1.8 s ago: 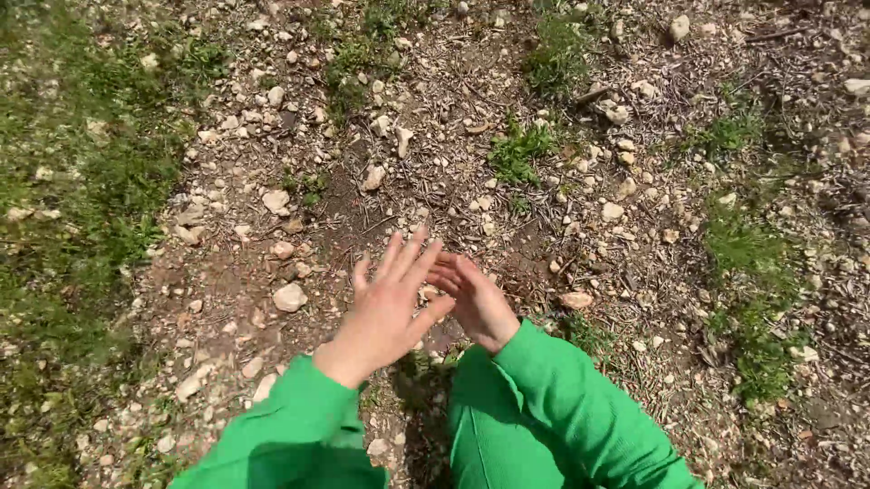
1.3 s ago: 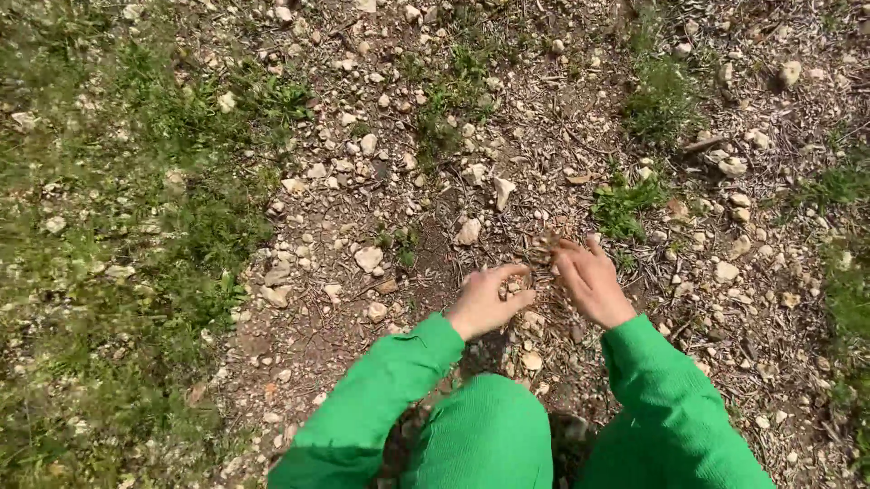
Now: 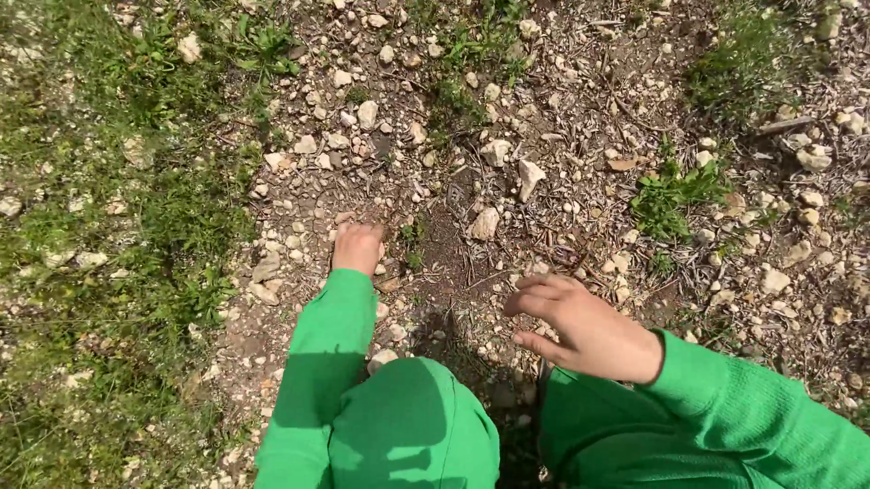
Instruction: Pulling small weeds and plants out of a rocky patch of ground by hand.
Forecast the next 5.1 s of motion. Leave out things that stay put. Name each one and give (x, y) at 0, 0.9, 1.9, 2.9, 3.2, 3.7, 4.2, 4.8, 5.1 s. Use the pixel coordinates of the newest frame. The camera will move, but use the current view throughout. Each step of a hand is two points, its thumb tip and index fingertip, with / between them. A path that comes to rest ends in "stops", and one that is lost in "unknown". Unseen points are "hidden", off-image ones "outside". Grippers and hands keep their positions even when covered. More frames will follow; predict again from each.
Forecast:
thin weed with tiny leaves: (455, 109) (455, 109) (473, 121) (540, 192) (551, 192) (576, 210) (593, 172) stops
left hand: (375, 236)/(382, 232) (498, 253)/(494, 226) (450, 316)/(445, 310) (519, 181)/(508, 175) (475, 170)/(462, 154) (437, 176)/(437, 213) (519, 203)/(505, 163) (448, 251)/(466, 257) (461, 247)/(475, 255)
right hand: (516, 333)/(510, 316) (525, 234)/(522, 232) (488, 132)/(492, 121) (555, 185)/(550, 196) (555, 189)/(550, 200) (578, 190)/(579, 179) (574, 173)/(532, 161) (445, 156)/(421, 139) (455, 144)/(453, 137)

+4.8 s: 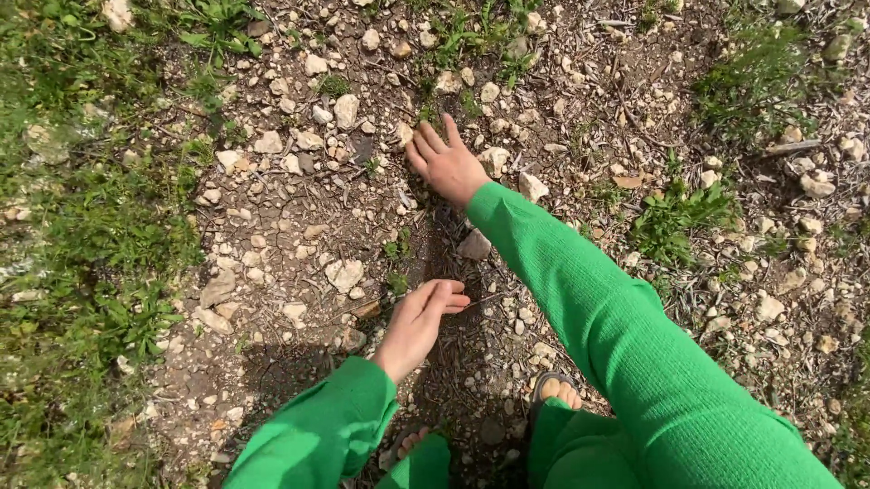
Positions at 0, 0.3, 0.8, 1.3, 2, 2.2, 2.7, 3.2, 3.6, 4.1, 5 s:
wispy weed sprig: (427, 114) (432, 125) (480, 142) (496, 244) hidden hidden hidden hidden hidden hidden hidden
large feathery weed with root: (745, 98) (745, 98) (745, 98) (745, 98) (745, 98) (745, 98) (745, 98) (745, 98) (746, 120) (755, 154) (630, 203)
left hand: (443, 284)/(460, 288) (459, 282)/(473, 287) (454, 280)/(458, 273) (467, 245)/(465, 238) (518, 229)/(497, 180) (508, 231)/(500, 199) (509, 244)/(502, 238) (519, 296)/(517, 288) (535, 296)/(530, 285) (542, 296)/(536, 291) (545, 323)/(540, 314)
right hand: (435, 163)/(407, 142) (446, 149)/(443, 140) (476, 160)/(486, 172) (514, 236)/(523, 250) (612, 244)/(541, 201) (520, 281)/(508, 220) (576, 202)/(582, 185) (711, 119)/(716, 105) (731, 139)/(726, 142) (744, 167)/(738, 173) (643, 214)/(642, 214)

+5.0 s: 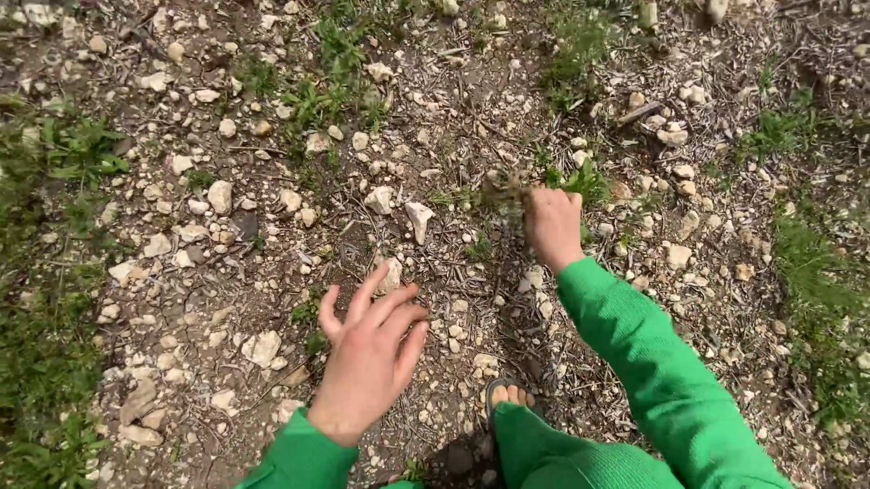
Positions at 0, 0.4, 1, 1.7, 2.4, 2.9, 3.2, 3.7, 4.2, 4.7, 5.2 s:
large feathery weed with root: (508, 192) (529, 205) (453, 220) (430, 220) (439, 292) (441, 214) (453, 198) (423, 190) (428, 271) (429, 266) (484, 192)
left hand: (420, 325)/(422, 318) (420, 326)/(420, 317) (377, 312)/(373, 300) (367, 315)/(365, 304) (404, 311)/(407, 300) (338, 280)/(332, 261) (358, 302)/(357, 281) (362, 295)/(359, 282) (381, 279)/(370, 256) (397, 271)/(384, 252) (399, 257)/(381, 237)
right hand: (528, 197)/(529, 198) (523, 234)/(524, 225) (465, 242)/(462, 236) (453, 235)/(449, 232) (455, 295)/(455, 305) (456, 231)/(456, 227) (476, 224)/(477, 224) (442, 221)/(434, 213) (433, 273)/(430, 288) (431, 274)/(432, 275) (521, 167)/(513, 164)

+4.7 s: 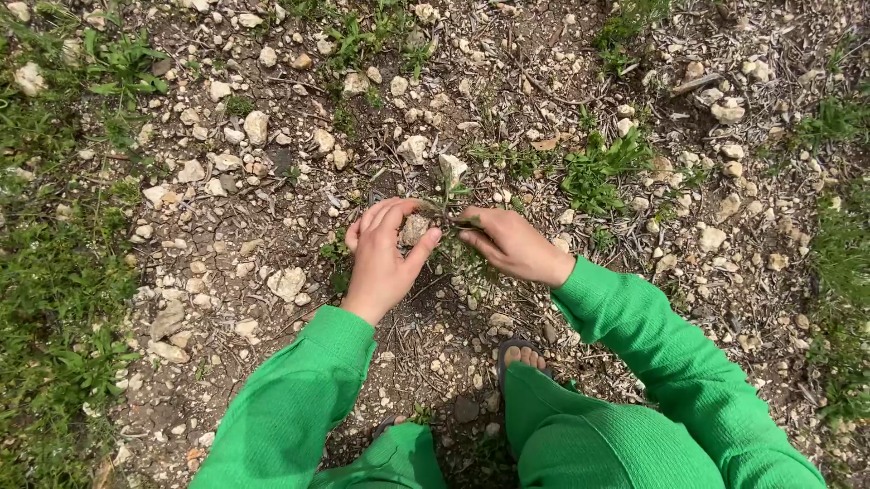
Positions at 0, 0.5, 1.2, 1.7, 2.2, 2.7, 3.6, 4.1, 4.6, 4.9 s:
large feathery weed with root: (459, 228) (519, 161) (541, 162) stops
bushy weed tuft: hidden hidden (367, 39) (367, 39) (367, 39) (367, 39) (405, 51) (425, 142) (471, 150) (496, 142)
left hand: (435, 226)/(421, 207) (436, 213)/(419, 192) (639, 227)/(632, 153) (590, 255)/(570, 213) (475, 199)/(467, 178) (346, 184)/(345, 167) (362, 206)/(365, 191) (391, 135)/(392, 129) (352, 143)/(359, 144) (360, 169)/(347, 137)
right hand: (465, 233)/(465, 235) (568, 133)/(560, 129) (604, 188)/(567, 171) (598, 221)/(584, 202) (491, 136)/(488, 128) (391, 86)/(351, 64) (435, 77)/(442, 90) (457, 162)/(453, 169) (494, 142)/(491, 138) (500, 133)/(527, 134)

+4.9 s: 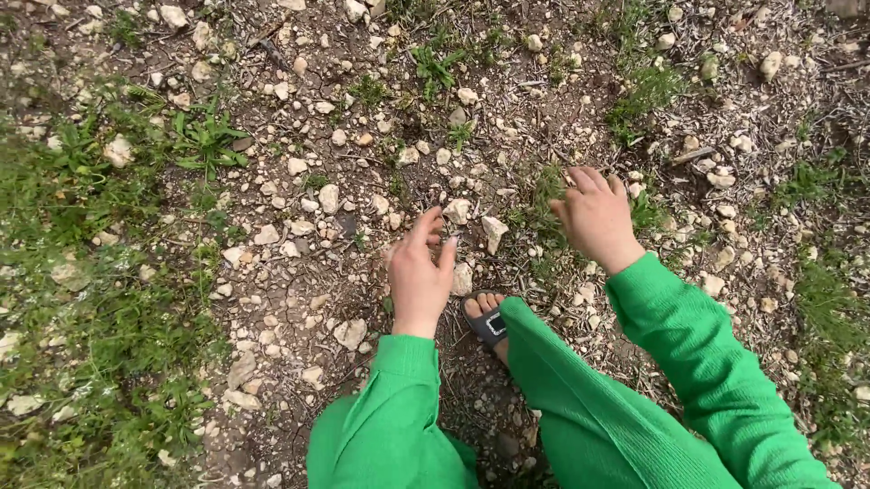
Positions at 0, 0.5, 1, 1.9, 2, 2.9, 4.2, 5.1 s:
bushy weed tuft: (546, 211) (556, 188) stops
slender weed sprig: hidden (393, 190) (393, 190) (461, 170) (463, 169) hidden hidden hidden
broad-leaved green weed: (434, 68) (434, 68) (434, 68) (434, 68) (434, 68) (434, 68) (445, 80) (517, 33)
left hand: (450, 239)/(437, 213) (473, 221)/(459, 197) (480, 302)/(470, 279) (452, 291)/(440, 269) (454, 287)/(443, 267) (419, 254)/(408, 232) (325, 186)/(313, 170) outside
right hand: (550, 204)/(570, 204) (486, 266)/(452, 217) (413, 207)/(412, 178) (473, 182)/(486, 188) (481, 185)/(494, 192) (438, 128)/(418, 102) (446, 86)/(449, 83) (532, 50)/(521, 24)

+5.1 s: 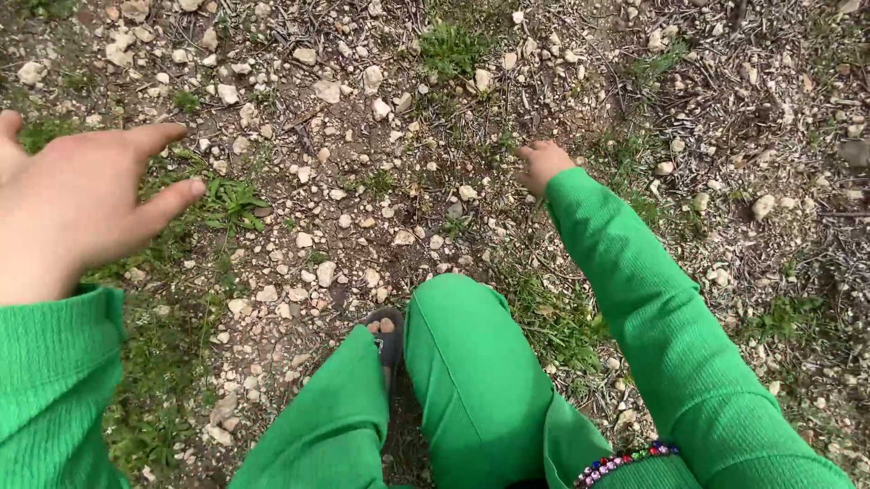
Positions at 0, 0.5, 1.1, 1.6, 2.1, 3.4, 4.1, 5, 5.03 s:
broad-leaved green weed: (517, 147) (543, 172) stops
tiny green weed tuft: (454, 227) (456, 224) (459, 220) (494, 217) hidden hidden hidden hidden hidden
left hand: (189, 182)/(161, 127) (426, 162)/(428, 137) (435, 174)/(445, 167) (483, 221)/(484, 215) (441, 201)/(435, 207) (435, 216)/(436, 200) (458, 202)/(448, 207) (412, 229)/(413, 224) (413, 229)/(413, 224)
right hand: (518, 178)/(515, 151) (446, 231)/(443, 227) (466, 228)/(463, 233) (497, 222)/(497, 217) (555, 207)/(560, 220) (524, 188)/(525, 198) (555, 218)/(573, 205) (503, 174)/(504, 178) (508, 175)/(510, 179)

